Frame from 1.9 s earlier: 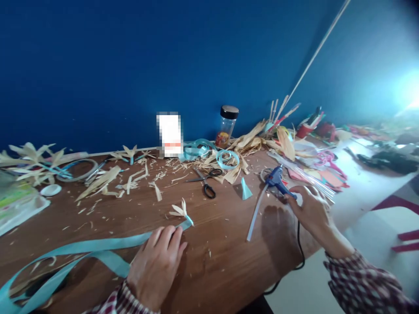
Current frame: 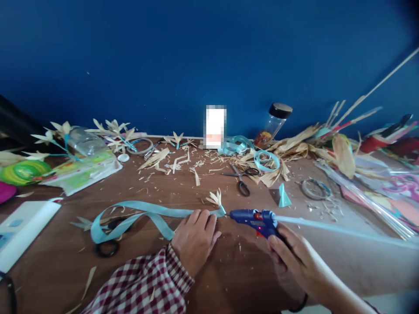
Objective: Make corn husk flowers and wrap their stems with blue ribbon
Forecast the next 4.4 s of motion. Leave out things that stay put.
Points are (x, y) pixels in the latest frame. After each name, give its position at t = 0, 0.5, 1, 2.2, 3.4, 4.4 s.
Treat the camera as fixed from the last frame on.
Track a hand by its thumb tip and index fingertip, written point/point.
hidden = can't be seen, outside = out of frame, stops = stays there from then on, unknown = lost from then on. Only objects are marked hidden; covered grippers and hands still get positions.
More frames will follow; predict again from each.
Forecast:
blue hot glue gun: (260, 221) (253, 219) (254, 219) (241, 221) (243, 213) (242, 214)
right hand: (269, 240)/(271, 250) (265, 235)/(263, 238) (265, 233)/(261, 236) (259, 230)/(264, 246) (259, 223)/(255, 218) (261, 227)/(254, 219)

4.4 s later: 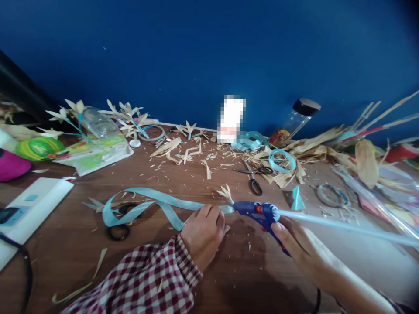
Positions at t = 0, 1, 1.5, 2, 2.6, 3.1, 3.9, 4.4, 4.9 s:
blue hot glue gun: (263, 214) (266, 218) (268, 221) (269, 222) (263, 221) (270, 223) (341, 202) (340, 206) (340, 206)
left hand: (225, 224)/(222, 216) (226, 224)/(222, 218) (226, 224)/(221, 219) (226, 224)/(221, 220) (226, 224)/(222, 221) (226, 224)/(222, 219) (218, 211)/(220, 205) (216, 211)/(216, 211) (215, 210)/(219, 209)

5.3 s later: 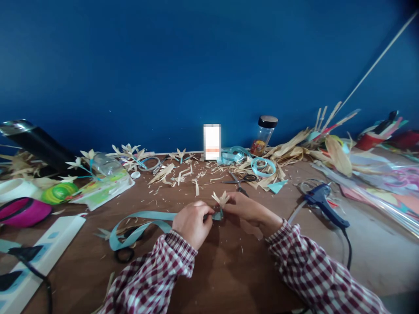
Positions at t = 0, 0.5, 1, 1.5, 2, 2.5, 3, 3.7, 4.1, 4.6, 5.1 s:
corn husk flower: (221, 201) (225, 204) (230, 212) (229, 208) (227, 205) (223, 207) (221, 208) (218, 206) (217, 207) (219, 203) (220, 203)
left hand: (208, 214)/(214, 215) (213, 226)/(217, 224) (212, 226)/(216, 227) (216, 226)/(216, 227) (214, 224)/(215, 226) (212, 227)/(220, 228) (213, 227)/(219, 230) (215, 226)/(216, 230) (214, 223)/(215, 227) stops
right hand: (219, 208)/(219, 212) (225, 214)/(224, 210) (229, 222)/(226, 215) (229, 220)/(226, 213) (226, 212)/(221, 209) (221, 216)/(218, 210) (218, 217)/(218, 209) (217, 213)/(223, 209) (216, 214)/(220, 209) (215, 210)/(223, 207) (219, 207)/(223, 203)

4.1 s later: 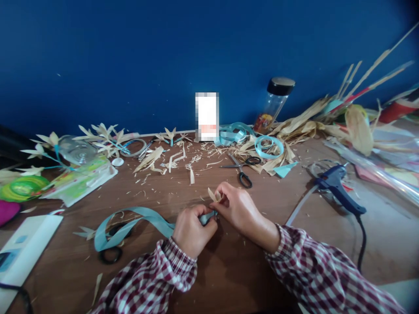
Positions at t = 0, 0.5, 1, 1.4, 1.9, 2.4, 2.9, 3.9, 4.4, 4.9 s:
right hand: (214, 205)/(218, 200) (212, 202)/(222, 199) (217, 200)/(222, 194) (216, 203)/(221, 198) (216, 206)/(221, 202) (214, 207)/(217, 201) (214, 208)/(215, 194) (214, 205)/(218, 187) (214, 205)/(218, 186) (216, 195)/(217, 188)

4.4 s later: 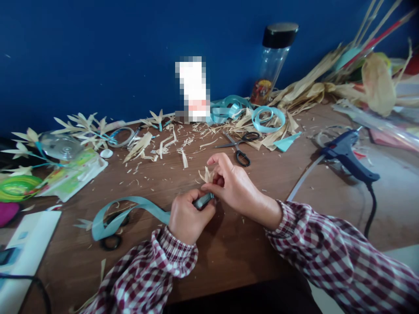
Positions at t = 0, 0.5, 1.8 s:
left hand: (212, 201)/(210, 205) (207, 198)/(208, 205) (205, 196)/(207, 202)
right hand: (207, 187)/(209, 166) (206, 176)/(209, 169) (207, 186)/(214, 190)

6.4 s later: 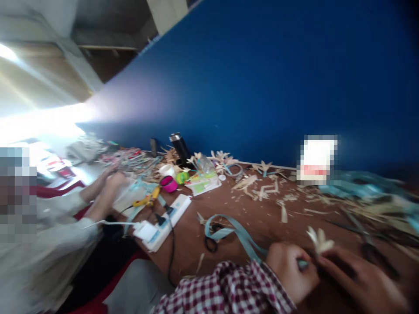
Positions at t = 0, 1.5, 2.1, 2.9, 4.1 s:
corn husk flower: (319, 243) (308, 240) (311, 239) (311, 244) (311, 244)
black-handled scissors: (368, 242) (368, 242) (368, 242) (368, 242) (406, 244)
right hand: (315, 257)/(318, 261) (322, 256)/(318, 262) (321, 257)/(314, 246) (328, 261)/(324, 235) (416, 255)/(403, 251)

